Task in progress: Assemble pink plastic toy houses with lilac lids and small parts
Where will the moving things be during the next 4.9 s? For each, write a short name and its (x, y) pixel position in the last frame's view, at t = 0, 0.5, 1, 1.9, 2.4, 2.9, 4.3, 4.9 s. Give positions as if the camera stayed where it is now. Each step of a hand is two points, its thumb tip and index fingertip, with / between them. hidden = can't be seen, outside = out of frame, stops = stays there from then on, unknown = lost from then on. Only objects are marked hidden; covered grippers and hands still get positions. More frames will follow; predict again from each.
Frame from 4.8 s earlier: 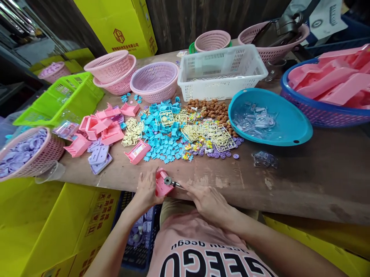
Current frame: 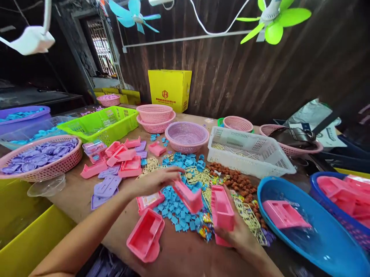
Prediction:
pink toy house half: (188, 195) (212, 244) (218, 255) (218, 262) (219, 262) (221, 266) (235, 259) (250, 260)
pink toy house half with tab: (222, 212) (224, 250) (242, 267) (245, 266) (249, 269) (253, 272) (256, 267) (266, 263)
left hand: (174, 181)/(181, 185) (225, 274)/(215, 204) (224, 269)/(219, 216) (230, 273)/(217, 211) (228, 276)/(219, 214) outside/(221, 214) (247, 255)/(222, 211) (259, 270)/(246, 246)
right hand: (218, 226)/(222, 188) outside/(222, 214) outside/(240, 220) outside/(241, 222) unknown

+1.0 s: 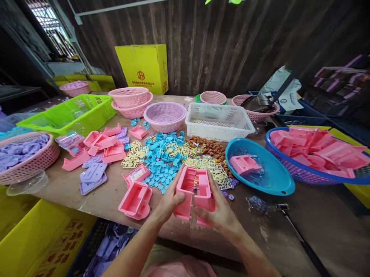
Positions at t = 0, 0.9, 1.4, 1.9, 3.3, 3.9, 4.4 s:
pink toy house half: (185, 192) (184, 196) (184, 196) (185, 197) (201, 194) (210, 192) (212, 190)
pink toy house half with tab: (203, 196) (205, 195) (208, 196) (210, 197) (213, 195) (220, 190) (221, 213)
left hand: (184, 195)/(189, 170) (187, 196)/(187, 166) (185, 198)/(188, 168) (190, 204)/(188, 167) (204, 187)/(194, 168) (209, 191)/(208, 184) (209, 233)/(199, 185)

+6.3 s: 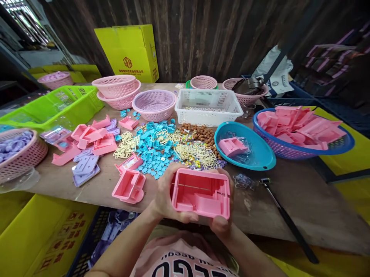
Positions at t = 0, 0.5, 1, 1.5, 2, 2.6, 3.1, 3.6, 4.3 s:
small black-handled hammer: (286, 218) (286, 218) (286, 218) (286, 218) (279, 205) (221, 203) (221, 199) (236, 199) (249, 218)
pink toy house half: (201, 182) (199, 179) (199, 198) (190, 190) (184, 190) (183, 190) (184, 190) (186, 193) (197, 199)
pink toy house half with tab: (201, 205) (201, 202) (209, 205) (188, 208) (180, 201) (181, 202) (181, 202) (182, 207) (197, 213)
left hand: (197, 223)/(187, 172) (208, 225)/(189, 171) (207, 214)/(205, 183) (191, 185)/(185, 186) (185, 186)/(176, 186) (182, 191)/(175, 177) (183, 190)/(175, 177) (183, 192)/(177, 178) (196, 224)/(189, 191)
right hand: (221, 221)/(219, 170) (218, 198)/(207, 171) (202, 186)/(201, 182) (198, 195)/(195, 184) (282, 211)/(278, 207) (219, 213)/(206, 194) (217, 210)/(205, 191) (235, 206)/(223, 191) (205, 209)/(206, 190)

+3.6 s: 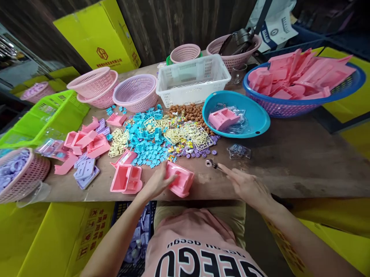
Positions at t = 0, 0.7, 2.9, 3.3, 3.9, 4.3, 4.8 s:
small black-handled hammer: (223, 170) (237, 183) stops
pink toy house half: (180, 174) (191, 177) (191, 174) (186, 174) (179, 200) (186, 209) (184, 214)
pink toy house half with tab: (179, 187) (193, 190) (198, 192) (192, 192) (187, 215) (192, 221) (190, 224)
left hand: (176, 174)/(170, 162) (193, 199)/(182, 172) (200, 216)/(178, 172) (196, 220)/(176, 173) (183, 192)/(188, 182) (185, 197)/(193, 188) (189, 194)/(188, 199)
right hand: (229, 176)/(216, 165) (199, 185)/(200, 167) unknown

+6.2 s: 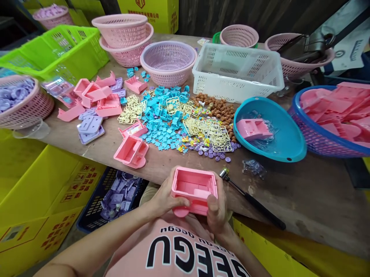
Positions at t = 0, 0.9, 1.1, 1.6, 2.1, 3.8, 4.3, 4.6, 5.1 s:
small black-handled hammer: (251, 200) (217, 177) (215, 177) (223, 176) (211, 191) (235, 168) (274, 195) stops
pink toy house half: (195, 180) (181, 165) (181, 164) (181, 166) (182, 165) hidden (186, 161) (186, 164) (170, 165)
pink toy house half with tab: (193, 201) (177, 176) (177, 176) (177, 177) (177, 176) hidden (179, 172) (180, 174) (169, 178)
left hand: (192, 206)/(189, 174) (182, 164)/(176, 156) (182, 163)/(173, 160) (182, 163)/(173, 161) (183, 164)/(174, 163) unknown
right hand: (211, 195)/(206, 173) (211, 182)/(202, 178) (208, 183)/(199, 169) (211, 180)/(200, 169) (201, 195)/(193, 190) (223, 174)/(216, 165) (210, 184)/(220, 163) (175, 179)/(197, 156) (180, 181)/(177, 163)

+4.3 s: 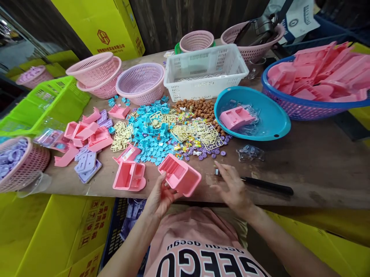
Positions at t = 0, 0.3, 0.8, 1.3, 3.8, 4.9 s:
pink toy house half: (182, 169) (182, 173) (165, 179) (140, 180) (158, 173) (158, 173)
pink toy house half with tab: (178, 182) (179, 186) (167, 193) (150, 182) (155, 184) (155, 184)
pink toy house half with tab: (236, 118) (236, 118) (236, 118) (236, 118) (238, 110) (203, 162)
pink toy house half: (87, 132) (87, 132) (87, 132) (87, 132) (78, 127) (170, 157)
left hand: (167, 171)/(172, 169) (168, 174)/(181, 177) (133, 179)/(132, 173) (138, 180)/(139, 172) (84, 126)/(81, 123) (160, 161)/(179, 149)
right hand: (210, 185)/(213, 162) (176, 191)/(189, 162) (183, 191)/(174, 174) (149, 174)/(146, 173) (228, 124)/(247, 100) (189, 183)/(200, 149)

